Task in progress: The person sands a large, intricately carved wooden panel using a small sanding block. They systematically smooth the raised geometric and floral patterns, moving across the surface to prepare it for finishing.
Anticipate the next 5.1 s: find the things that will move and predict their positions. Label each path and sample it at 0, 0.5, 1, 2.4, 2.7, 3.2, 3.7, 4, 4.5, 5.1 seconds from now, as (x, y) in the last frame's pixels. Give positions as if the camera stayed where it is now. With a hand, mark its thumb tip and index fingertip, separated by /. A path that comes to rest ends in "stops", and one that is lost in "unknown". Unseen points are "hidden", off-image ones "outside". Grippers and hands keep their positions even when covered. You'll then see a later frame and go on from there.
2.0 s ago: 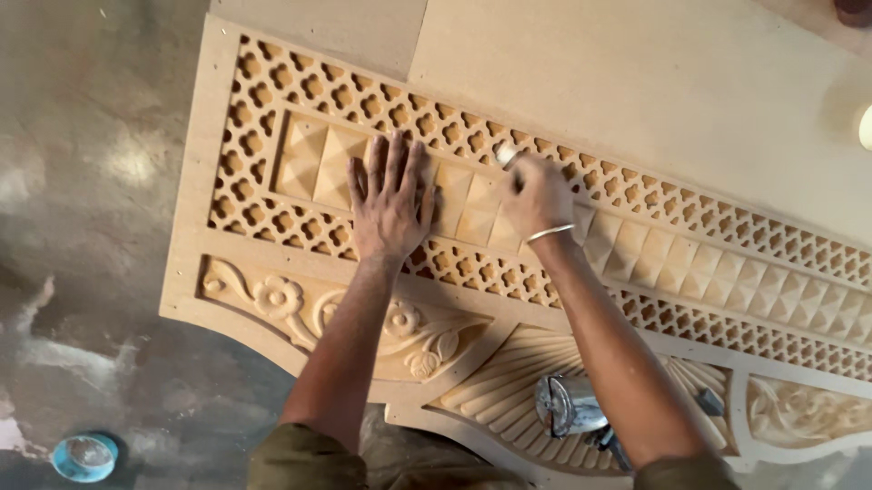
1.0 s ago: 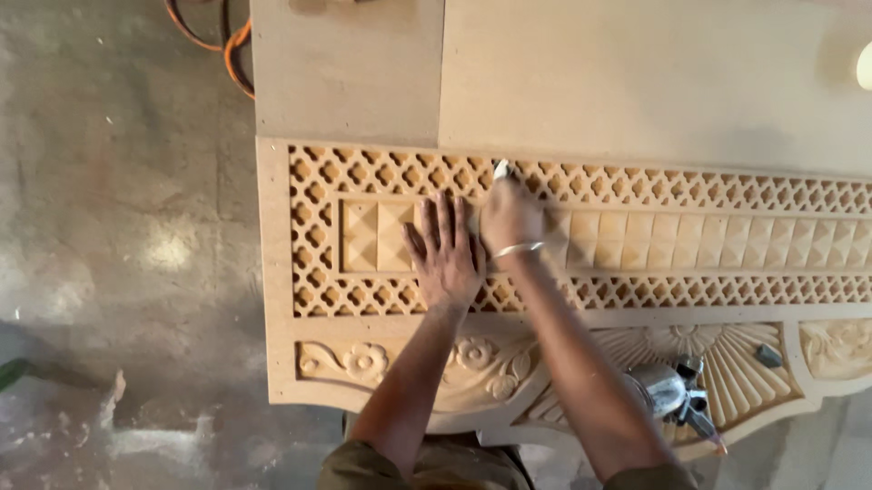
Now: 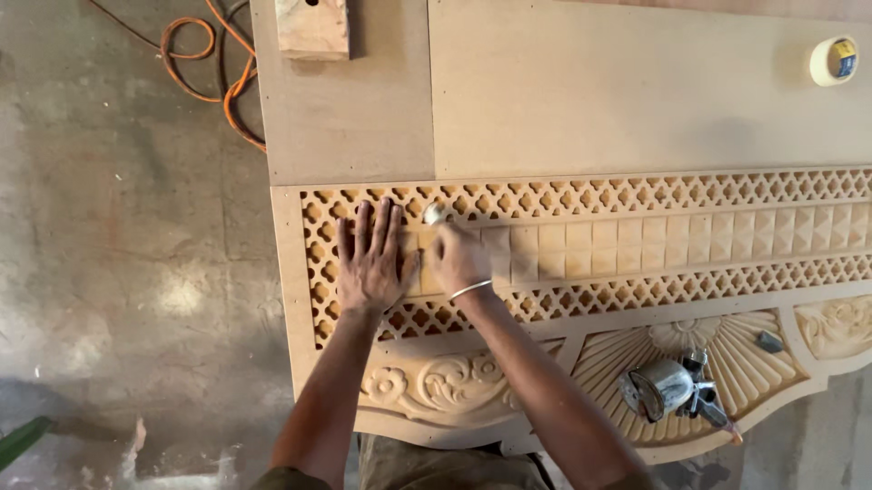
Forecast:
folded dark gray sandpaper: (439, 223) (455, 225) (412, 211) (404, 215) (402, 218) (512, 269) (615, 285) (694, 336) (647, 406) (638, 455)
left hand: (416, 253)/(395, 207) (417, 248)/(396, 202) (406, 236)/(386, 189) (397, 226)/(377, 190) (394, 224)/(374, 187) (419, 231)/(379, 195) (534, 307)/(509, 265) (527, 305)/(497, 277) (611, 403)/(606, 390) (631, 473)/(632, 454)
right hand: (436, 236)/(435, 232) (441, 232)/(440, 230) (414, 234)/(409, 217) (422, 222)/(421, 208) (415, 231)/(413, 219) (515, 282)/(509, 273) (615, 295)/(614, 288) (689, 342)/(687, 334) (690, 449)/(686, 429) outside

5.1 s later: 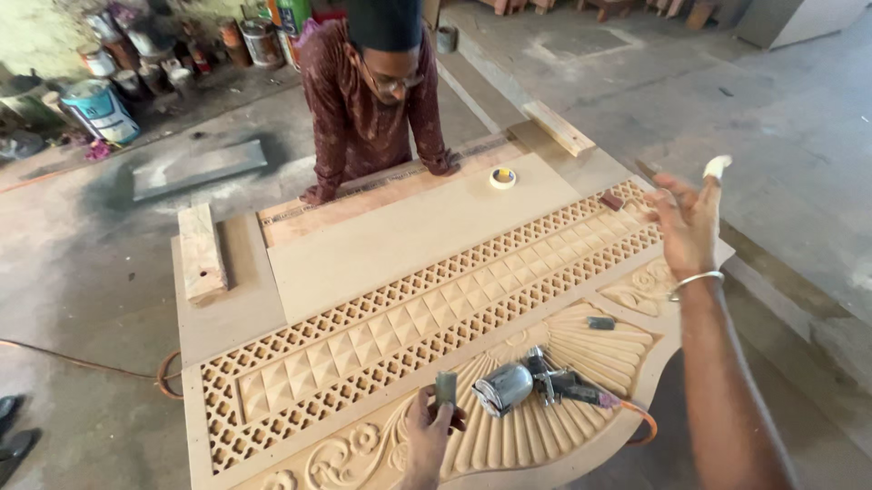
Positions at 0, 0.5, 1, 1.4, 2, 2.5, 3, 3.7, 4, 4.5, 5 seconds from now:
folded dark gray sandpaper: (446, 389) (537, 371) (558, 363) (546, 374) (563, 392) (645, 357) (696, 363) (671, 343) (664, 314) (617, 252) (589, 260)
left hand: (447, 404)/(445, 393) (535, 388)/(534, 373) (568, 383)/(552, 362) (552, 388)/(544, 371) (549, 392)/(552, 385) (646, 360)/(643, 353) (693, 358)/(688, 359) (668, 344)/(665, 347) (665, 322)/(663, 320) (604, 275)/(581, 263) (582, 269)/(563, 261)
right hand: (651, 195)/(704, 168) (550, 367)/(548, 364) (562, 373)/(562, 369) (549, 378)/(549, 371) (568, 377)/(567, 368) (653, 359)/(649, 354) (700, 354)/(694, 353) (676, 348)/(671, 337) (669, 329)/(662, 325) (618, 255)/(613, 249) (597, 256)/(593, 257)

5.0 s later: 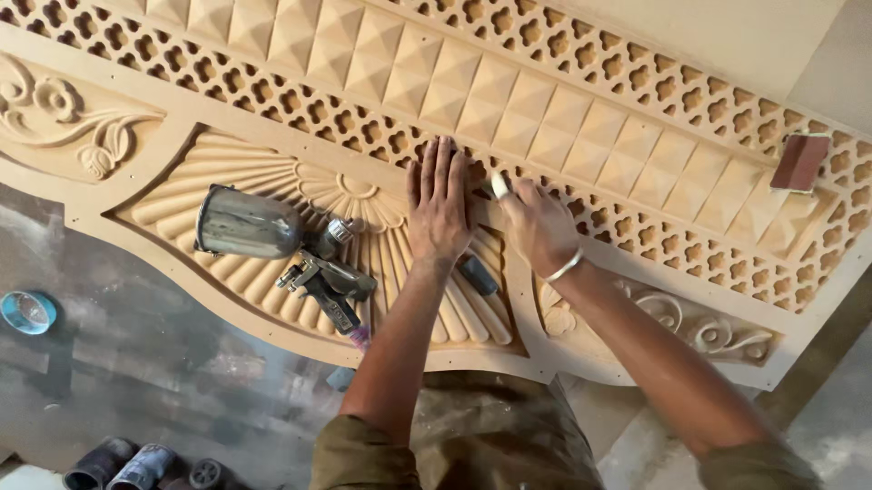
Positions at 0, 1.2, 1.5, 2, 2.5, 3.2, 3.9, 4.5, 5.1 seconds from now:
folded dark gray sandpaper: (496, 192) (518, 176) (510, 180) (493, 167) (491, 169) (490, 162) (478, 166) (477, 170) (486, 175)
left hand: (464, 190)/(456, 146) (453, 190)/(438, 147) (453, 193)/(435, 152) (454, 196)/(434, 152) (466, 193)/(447, 148) (466, 193)/(448, 146) (456, 197)/(437, 152) (451, 202)/(432, 156) (462, 205)/(442, 161)
right hand: (512, 201)/(508, 196) (516, 186)/(511, 176) (514, 178)/(516, 172) (490, 174)/(497, 164) (492, 166)/(492, 160) (496, 163)/(495, 154) (492, 171)/(489, 157) (488, 173)/(490, 162) (499, 179)/(496, 166)

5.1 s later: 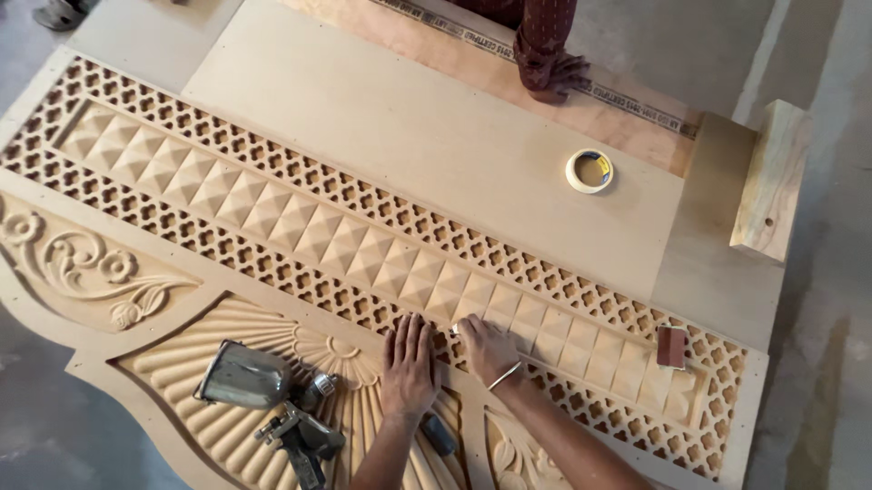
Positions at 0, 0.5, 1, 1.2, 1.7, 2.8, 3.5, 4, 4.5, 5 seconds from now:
folded dark gray sandpaper: (456, 333) (604, 341) (612, 331) (586, 281) (579, 293) (616, 301) (596, 285) (586, 270) (597, 280) (612, 325)
left hand: (437, 357)/(422, 322) (602, 375)/(583, 326) (551, 299)/(526, 264) (544, 295)/(526, 262) (543, 295)/(526, 261) (539, 291)/(522, 259) stops
right hand: (467, 337)/(463, 327) (597, 342)/(605, 337) (610, 335)/(613, 319) (582, 291)/(586, 289) (580, 293)/(583, 296) (607, 313)/(606, 306) (596, 288)/(597, 296) (585, 284)/(583, 285) (589, 275)/(593, 279) (625, 333)/(622, 321)

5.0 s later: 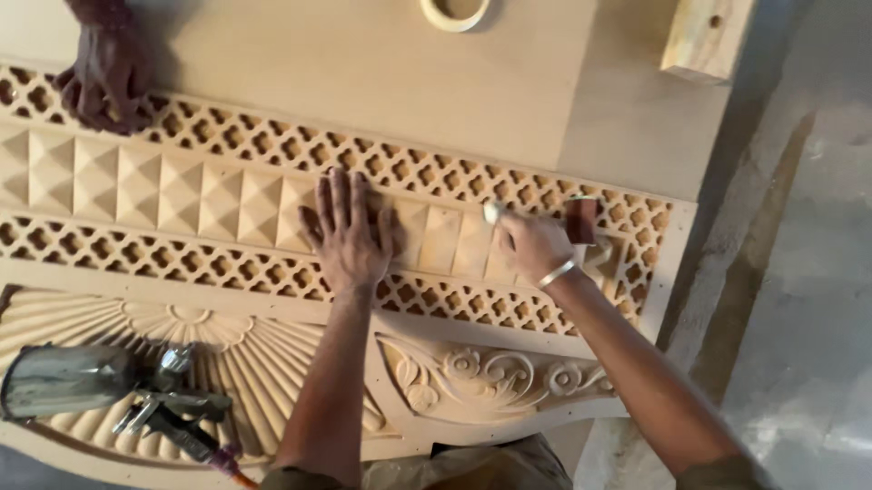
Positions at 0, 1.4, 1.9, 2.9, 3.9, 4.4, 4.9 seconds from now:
folded dark gray sandpaper: (497, 220) (602, 186) (575, 187) (652, 201) (658, 280) (672, 295) (672, 293)
reddish-brown sandpaper block: (582, 220) (582, 220) (582, 220) (582, 220) (582, 220) (587, 313) (638, 270)
left hand: (383, 206)/(348, 170) (499, 214)/(481, 175) (499, 213)/(480, 174) (501, 212)/(483, 171) (505, 239)/(496, 206) (548, 292)/(540, 284) (522, 257)/(510, 225)
right hand: (513, 227)/(510, 211) (586, 189)/(589, 190) (578, 187)/(584, 187) (636, 194)/(645, 196) (661, 270)/(671, 275) (661, 296)/(667, 288) (652, 287)/(667, 288)

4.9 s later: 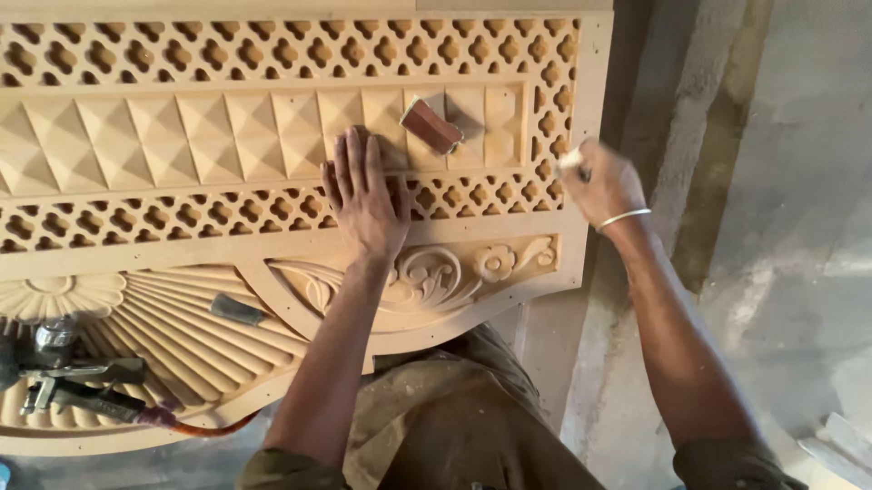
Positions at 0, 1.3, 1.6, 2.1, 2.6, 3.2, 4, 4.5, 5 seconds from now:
folded dark gray sandpaper: (575, 169) (551, 200) (559, 192) (538, 209) (511, 204) (487, 208) (421, 190) (422, 191) (376, 202)
left hand: (392, 168)/(364, 132) (407, 174)/(372, 134) (413, 173)/(378, 132) (443, 232)/(425, 186) (435, 238)/(428, 204) (407, 255)/(391, 212) (312, 234)/(277, 194) (309, 236)/(274, 197) (264, 234)/(226, 196)
right hand: (552, 168)/(570, 165) (535, 191)/(553, 187) (541, 196)/(547, 197) (527, 204)/(536, 199) (526, 195)/(522, 190) (497, 203)/(499, 201) (421, 181)/(432, 175) (417, 180)/(426, 173) (384, 203)/(375, 192)

